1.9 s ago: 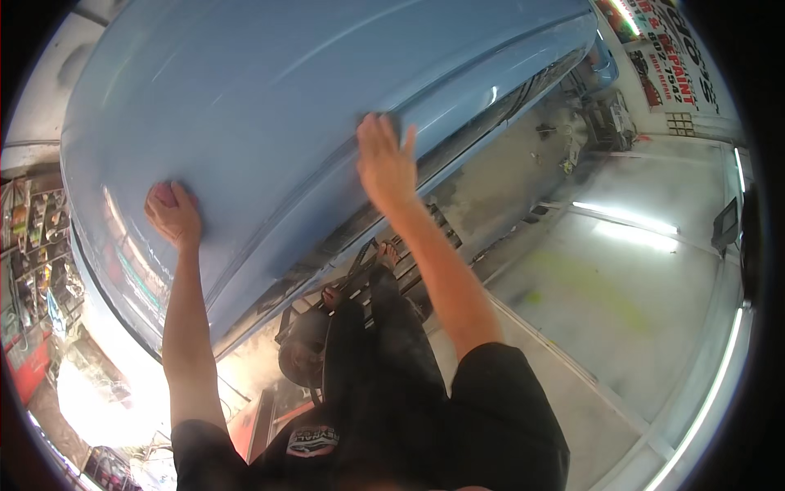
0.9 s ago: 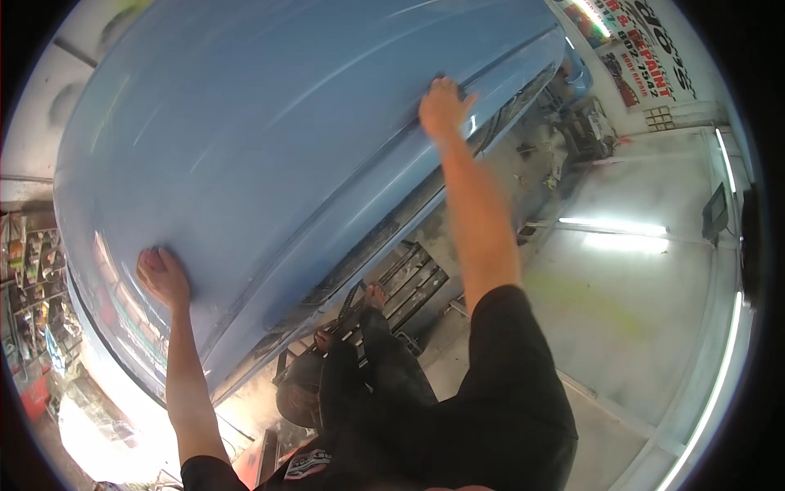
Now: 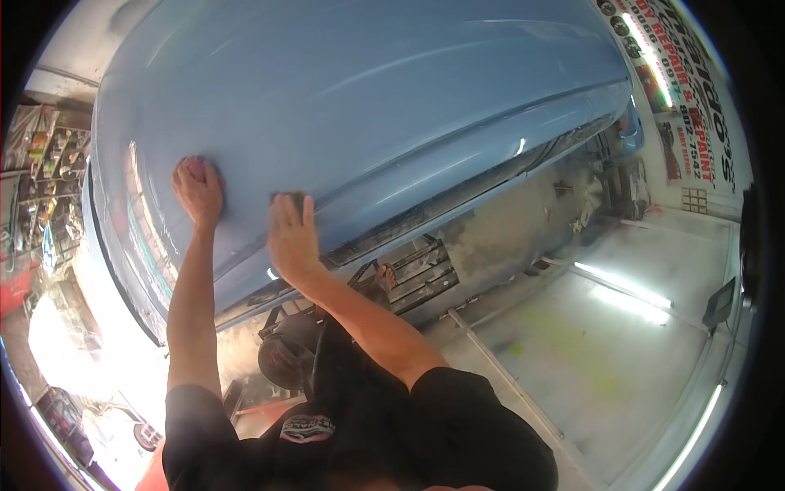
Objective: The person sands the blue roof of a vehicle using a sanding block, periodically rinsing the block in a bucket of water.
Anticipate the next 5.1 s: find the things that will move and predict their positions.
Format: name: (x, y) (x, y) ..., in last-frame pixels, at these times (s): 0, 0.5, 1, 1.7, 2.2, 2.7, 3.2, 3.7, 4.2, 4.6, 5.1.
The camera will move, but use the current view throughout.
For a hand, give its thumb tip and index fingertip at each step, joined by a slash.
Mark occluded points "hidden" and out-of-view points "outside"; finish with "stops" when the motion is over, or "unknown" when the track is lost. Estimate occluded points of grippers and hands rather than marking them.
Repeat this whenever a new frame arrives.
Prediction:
dark sanding block: (288, 207) (278, 201) (338, 195) (285, 187) (319, 147) (403, 105) (503, 81) (270, 197) (256, 238) (295, 174) (312, 164)
pink sponge: (194, 169) (255, 221) (225, 166) (193, 158) (187, 157) (185, 162) (185, 162) (191, 157) (205, 160) (210, 147) (204, 154)
left hand: (208, 163)/(193, 157) (256, 187)/(265, 193) (232, 139)/(231, 146) (202, 147)/(185, 138) (197, 153)/(182, 143) (196, 155)/(180, 146) (196, 154)/(181, 147) (203, 151)/(189, 145) (211, 148)/(195, 140) (216, 141)/(201, 130) (208, 145)/(193, 138)
right hand: (274, 227)/(276, 211) (287, 205)/(302, 198) (317, 194)/(349, 173) (262, 186)/(305, 176) (300, 140)/(340, 134) (385, 101)/(420, 103) (493, 77)/(515, 78) (264, 208)/(270, 181) (264, 244)/(261, 217) (275, 182)/(310, 167) (294, 170)/(329, 157)

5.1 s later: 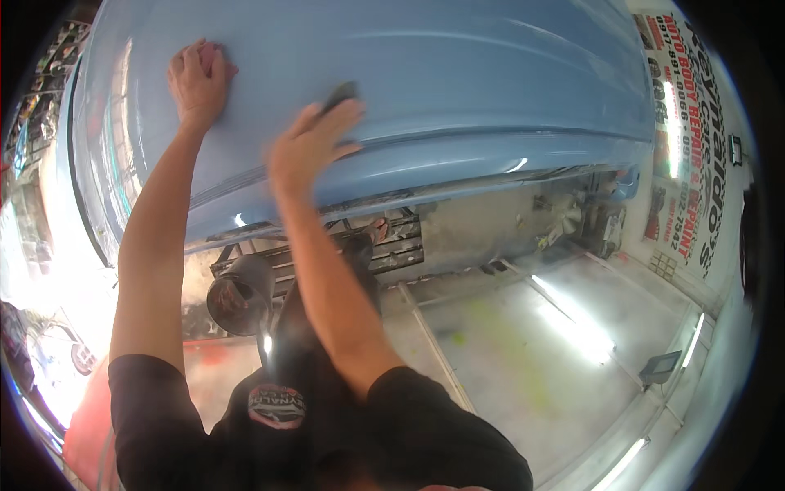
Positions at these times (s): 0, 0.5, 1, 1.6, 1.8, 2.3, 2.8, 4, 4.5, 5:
dark sanding block: (336, 104) (500, 76) (487, 77) (486, 66) (523, 80) (542, 68) (550, 69) (258, 77) (269, 80) (255, 137)
pink sponge: (212, 60) (209, 57) (205, 61) (182, 73) (185, 69) (189, 66) (201, 63) (327, 39) (178, 153) (183, 151)
left hand: (221, 52)/(205, 40) (221, 50)/(208, 35) (217, 51)/(202, 38) (197, 67)/(179, 54) (204, 63)/(184, 52) (208, 61)/(187, 51) (219, 60)/(201, 48) (320, 51)/(318, 36) (192, 129)/(162, 140) (196, 132)/(166, 139)
right hand: (315, 106)/(355, 102) (483, 84)/(498, 72) (464, 88)/(475, 74) (469, 70)/(485, 56) (511, 83)/(520, 73) (533, 72)/(541, 62) (538, 68)/(547, 60) (275, 98)/(271, 69) (268, 111)/(258, 79) (252, 160)/(242, 130)

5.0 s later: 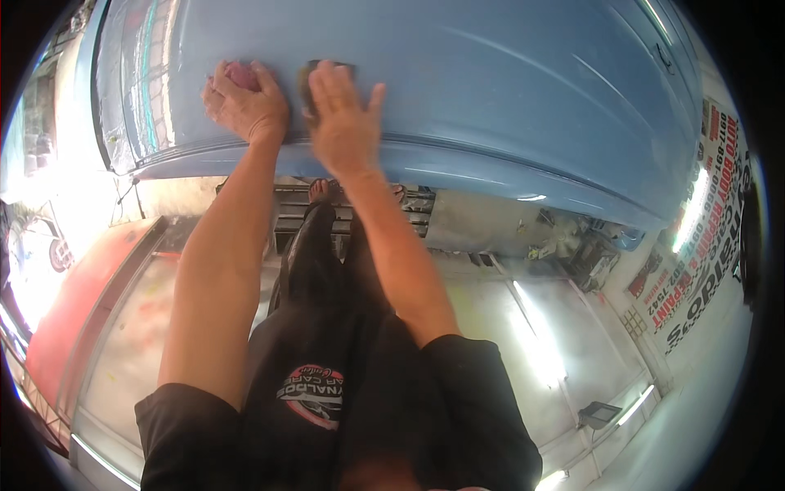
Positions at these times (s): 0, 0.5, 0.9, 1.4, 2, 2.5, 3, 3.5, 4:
dark sanding block: (326, 88) (534, 105) (531, 103) (579, 117) (578, 131) (565, 118) (603, 145) (617, 162) (596, 151)
pink sponge: (240, 79) (247, 74) (233, 77) (231, 75) (227, 76) (213, 79) (215, 79) (221, 76) (215, 80)
left hand: (261, 63)/(224, 61) (267, 62)/(228, 58) (252, 65)/(214, 64) (252, 61)/(215, 62) (249, 62)/(212, 63) (231, 66)/(197, 70) (234, 64)/(200, 67) (241, 61)/(209, 62) (231, 66)/(200, 69)
right hand: (315, 111)/(315, 77) (512, 111)/(530, 100) (506, 110)/(518, 96) (547, 107)/(558, 102) (568, 128)/(580, 126) (557, 117)/(572, 118) (600, 144)/(595, 142) (621, 158)/(612, 153) (601, 153)/(595, 146)

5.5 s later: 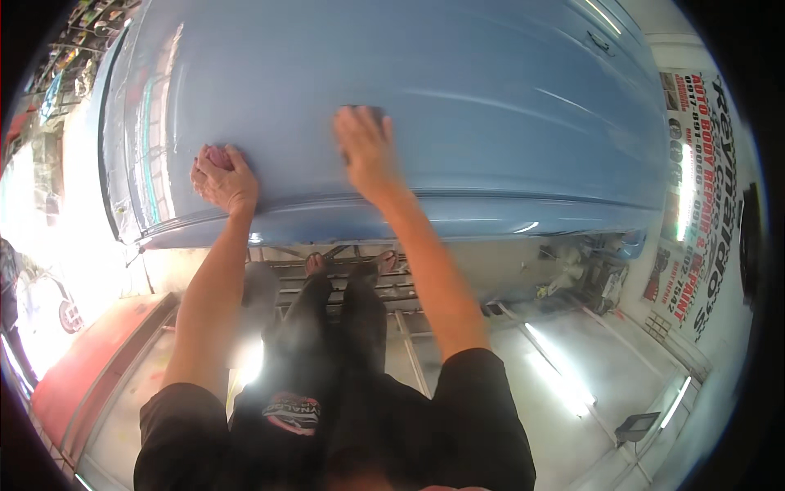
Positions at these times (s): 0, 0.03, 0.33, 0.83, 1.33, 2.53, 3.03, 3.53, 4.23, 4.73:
dark sanding block: (363, 125) (379, 123) (350, 93) (359, 87) (317, 86) (516, 105) (471, 89) (536, 108) (552, 109) (592, 117)
pink sponge: (218, 158) (219, 157) (218, 157) (208, 163) (224, 159) (232, 154) (204, 164) (196, 162) stops
left hand: (233, 145)/(205, 146) (233, 145)/(205, 146) (231, 146)/(205, 145) (222, 151)/(198, 151) (234, 148)/(214, 147) (243, 143)/(222, 139) (216, 153)/(196, 152) (207, 152)/(189, 151) (200, 154)/(184, 155) (207, 151)/(190, 151)
right hand: (342, 136)/(351, 106) (359, 136)/(367, 107) (341, 111)/(339, 88) (366, 110)/(369, 85) (320, 111)/(319, 83) (500, 105)/(515, 97) (472, 101)/(489, 87) (523, 113)/(537, 104) (570, 121)/(581, 117) (581, 114)/(590, 112)

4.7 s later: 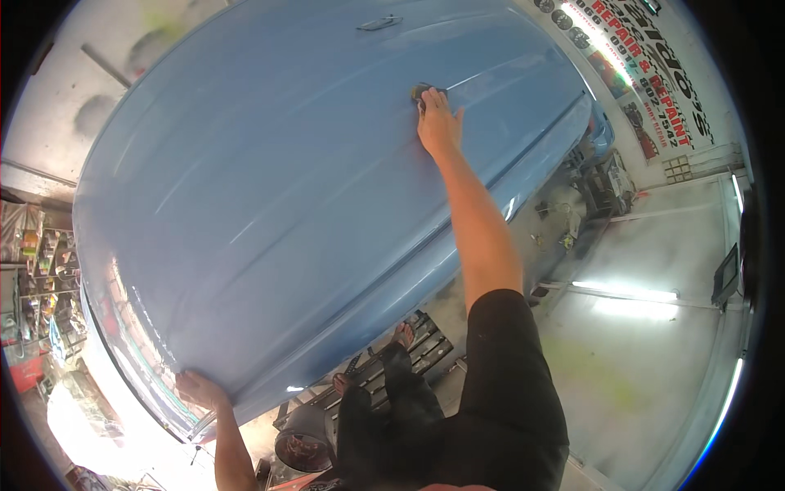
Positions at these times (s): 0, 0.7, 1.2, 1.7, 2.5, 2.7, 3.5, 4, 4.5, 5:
dark sanding block: (428, 98) (295, 201) (408, 126) (448, 116) (446, 111) (409, 136) (432, 101) (238, 251) (208, 285) (220, 283)
pink sponge: (184, 382) (185, 389) (188, 379) (189, 380) (190, 381) (185, 386) (191, 382) (197, 380) stops
left hand: (187, 371)/(178, 375) (183, 377)/(173, 382) (189, 368)/(179, 372) (190, 368)/(180, 373) (190, 368)/(180, 372) (187, 375)/(177, 379) (192, 370)/(182, 374) (197, 369)/(185, 374) stops
right hand: (415, 109)/(424, 95) (301, 224)/(291, 195) (397, 142)/(401, 123) (426, 124)/(433, 111) (433, 121)/(437, 109) (406, 150)/(408, 135) (420, 114)/(426, 100) (248, 271)/(232, 253) (220, 301)/(204, 289) (227, 305)/(210, 291)

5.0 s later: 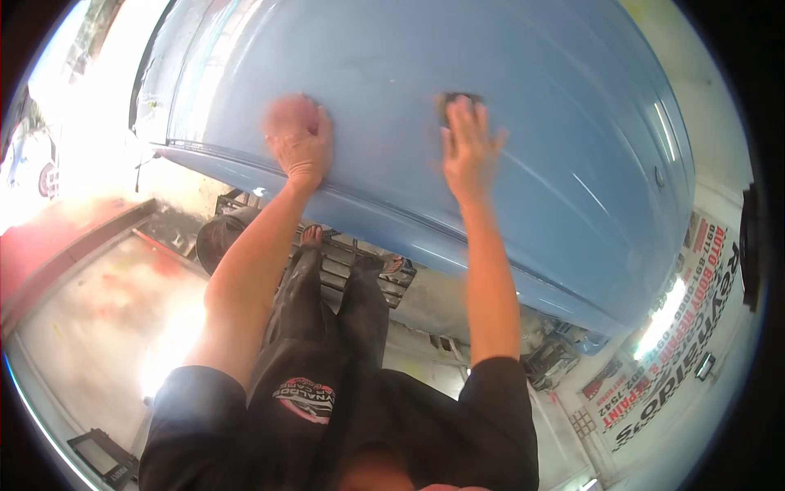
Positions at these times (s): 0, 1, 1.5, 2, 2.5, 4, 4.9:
dark sanding block: (461, 112) (606, 221) (606, 234) (603, 224) (552, 178) (581, 178) (469, 104)
pink sponge: (299, 117) (310, 106) (283, 103) (273, 105) (307, 114) (348, 83) (347, 83)
left hand: (322, 109)/(301, 93) (329, 103)/(308, 86) (299, 102)/(277, 88) (293, 100)/(274, 88) (319, 107)/(314, 97) (367, 85)/(358, 75) (358, 80)/(349, 66)
right hand: (434, 123)/(443, 99) (585, 207)/(597, 207) (602, 227)/(608, 228) (594, 218)/(607, 217) (534, 180)/(555, 166) (568, 184)/(579, 173) (456, 115)/(469, 98)

